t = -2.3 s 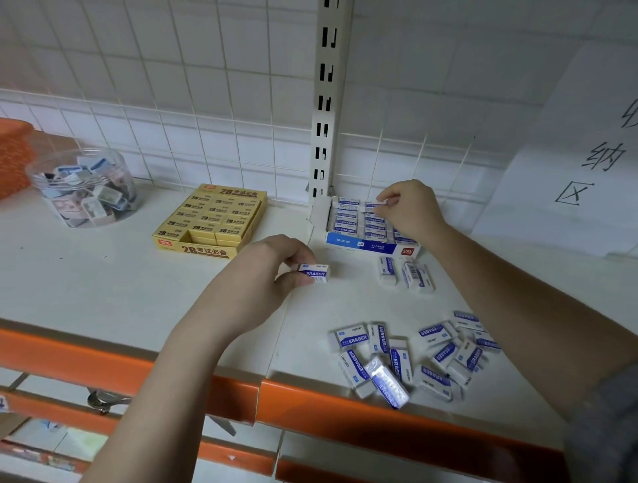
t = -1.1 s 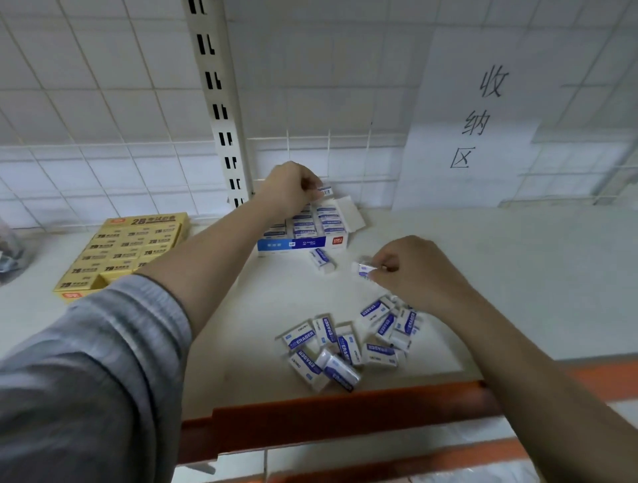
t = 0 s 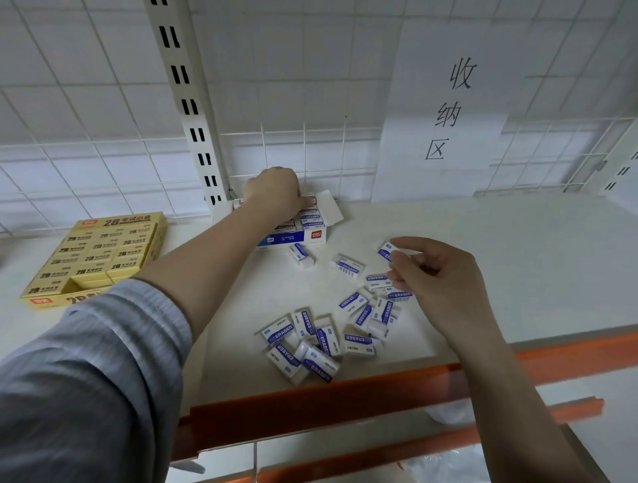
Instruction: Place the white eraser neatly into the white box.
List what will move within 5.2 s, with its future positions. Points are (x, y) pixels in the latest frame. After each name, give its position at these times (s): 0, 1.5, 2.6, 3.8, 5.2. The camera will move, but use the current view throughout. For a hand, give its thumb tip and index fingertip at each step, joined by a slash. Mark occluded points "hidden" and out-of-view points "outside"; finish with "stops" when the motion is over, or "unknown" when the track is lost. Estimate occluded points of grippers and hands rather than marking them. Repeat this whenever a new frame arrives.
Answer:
white eraser with blue sleeve: (389, 252) (317, 210) (267, 219) hidden hidden
white eraser with blue sleeve: (301, 255) (255, 271) (189, 259) (277, 202) hidden
white eraser with blue sleeve: (304, 323) (304, 323) (304, 323) (326, 311) (336, 218)
left hand: (306, 195)/(291, 200) (254, 271)/(271, 255) (204, 262)/(201, 239) (271, 185)/(264, 198) (286, 301)/(293, 300)
right hand: (394, 252)/(388, 241) (320, 212)/(321, 200) (270, 226)/(265, 225) (310, 314)/(313, 296) (344, 210)/(337, 204)

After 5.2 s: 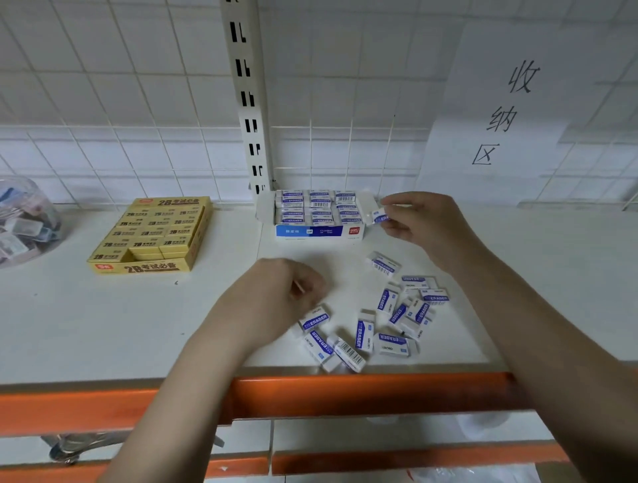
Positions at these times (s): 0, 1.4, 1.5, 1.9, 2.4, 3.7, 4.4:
white eraser with blue sleeve: (377, 216) (357, 202) hidden hidden hidden hidden hidden
white eraser with blue sleeve: (313, 319) (298, 228) (296, 207) (294, 205) (292, 206) hidden hidden
white eraser with blue sleeve: (365, 333) (365, 333) (365, 333) (365, 333) (364, 332) (374, 242) (321, 201)
white eraser with blue sleeve: (319, 347) (319, 347) (319, 347) (319, 347) (319, 347) (280, 306) (238, 280)
left hand: (323, 291)/(330, 291) (291, 232)/(301, 217) (291, 210)/(294, 197) (292, 207)/(289, 199) (287, 201)/(294, 196) (284, 316)/(287, 306) (239, 285)/(241, 277)
right hand: (386, 208)/(380, 202) (361, 198)/(354, 193) (365, 210)/(358, 207) (362, 315)/(349, 295) (355, 349)/(343, 324) (368, 228)/(366, 221) (323, 203)/(325, 193)

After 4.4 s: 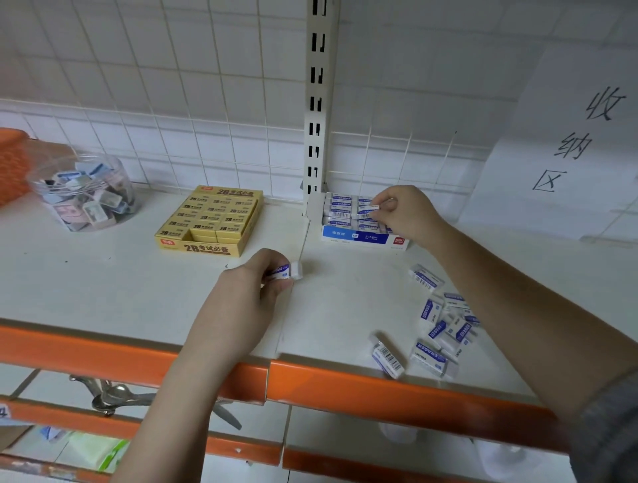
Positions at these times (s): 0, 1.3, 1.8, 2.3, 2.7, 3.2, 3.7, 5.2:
white eraser with blue sleeve: (426, 278) (483, 273) (476, 285) (498, 282) (489, 296) (391, 215) (339, 215) hidden
white eraser with blue sleeve: (285, 271) (393, 212) hidden hidden hidden hidden hidden hidden
white eraser with blue sleeve: (387, 359) (387, 359) (387, 359) (387, 359) (386, 345) (297, 275) (271, 285) (359, 220)
left hand: (287, 275)/(290, 269) (403, 211)/(389, 209) (393, 210)/(381, 208) (404, 279)/(409, 279) (386, 346)/(392, 343) (303, 282)/(303, 266) (271, 294)/(279, 274) (357, 219)/(359, 214)
right hand: (371, 210)/(374, 201) (470, 282)/(472, 263) (466, 296)/(470, 276) (488, 289)/(492, 265) (491, 295)/(490, 259) (388, 207)/(375, 195) (335, 219)/(336, 215) (409, 356)/(417, 349)

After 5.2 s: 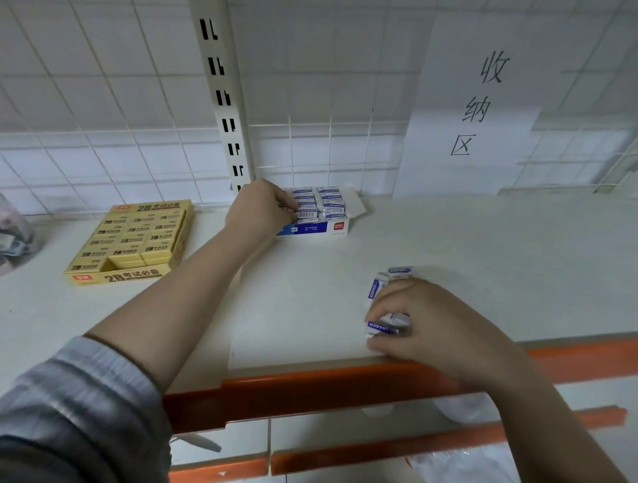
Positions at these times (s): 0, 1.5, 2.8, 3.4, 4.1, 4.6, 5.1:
white eraser with blue sleeve: (383, 328) (395, 246) (333, 207) hidden hidden hidden hidden
white eraser with blue sleeve: (378, 288) (293, 264) (262, 238) (277, 202) (275, 216) (277, 216) hidden
left hand: (294, 212)/(296, 206) (294, 263)/(305, 249) (263, 241)/(266, 210) (264, 189)/(271, 192) (270, 210)/(270, 199) (270, 207)/(272, 201) (308, 234)/(318, 233)
right hand: (362, 338)/(370, 329) (384, 252)/(377, 238) (334, 212)/(327, 206) (340, 206)/(334, 200) (290, 212)/(295, 214) (288, 211)/(296, 212) (393, 287)/(383, 272)

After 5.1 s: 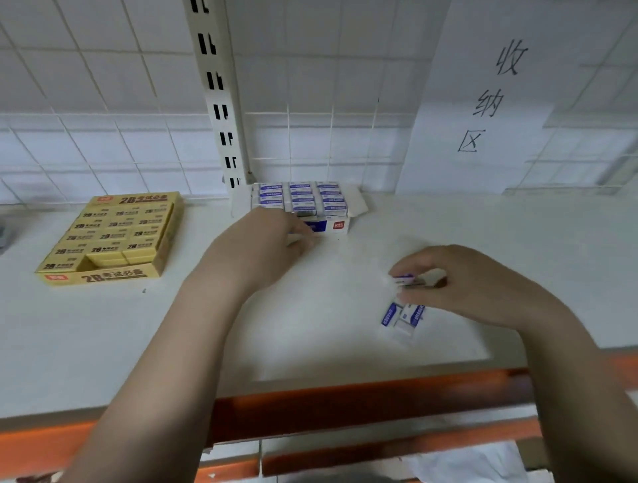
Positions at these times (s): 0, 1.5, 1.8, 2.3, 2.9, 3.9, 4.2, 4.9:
white eraser with blue sleeve: (407, 280) (314, 207) (303, 214) (307, 215) hidden hidden hidden hidden
white eraser with blue sleeve: (413, 315) (259, 239) (246, 229) (248, 223) (344, 205) (337, 215) hidden hidden
left hand: (306, 235)/(316, 234) (248, 242)/(254, 237) (238, 232)/(238, 223) (239, 231)/(235, 216) (340, 204)/(336, 199) (288, 220)/(292, 189) (286, 224)/(285, 196) (398, 305)/(401, 289)
right hand: (397, 294)/(386, 277) (309, 205)/(315, 207) (293, 212)/(303, 215) (305, 211)/(313, 210) (390, 206)/(391, 212) (341, 208)/(343, 207) (343, 221)/(347, 217) (416, 288)/(413, 273)

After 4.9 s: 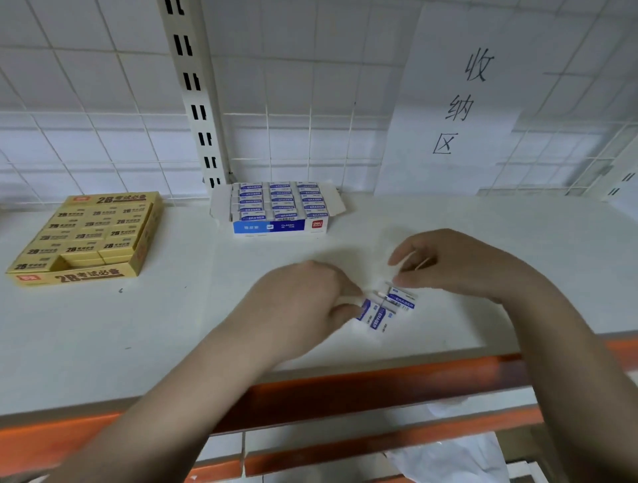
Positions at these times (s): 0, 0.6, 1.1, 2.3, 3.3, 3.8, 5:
white eraser with blue sleeve: (401, 298) (393, 266) (334, 207) (280, 182) (280, 182) (280, 182) hidden
white eraser with blue sleeve: (367, 309) (321, 294) (254, 246) (248, 183) stops
white eraser with blue sleeve: (381, 318) (330, 306) (313, 314) (313, 314) (323, 185) (310, 180) (278, 181)
left hand: (370, 299)/(374, 285) (330, 318)/(332, 270) (254, 243)/(265, 243) (241, 177)/(237, 176) (268, 226)/(277, 204) (171, 279)/(179, 258) (177, 295)/(188, 271)
right hand: (389, 284)/(387, 270) (389, 275)/(395, 267) (331, 217)/(336, 204) (290, 249)/(298, 246) (326, 178)/(332, 173) (313, 185)/(315, 175) (275, 181)/(272, 172)

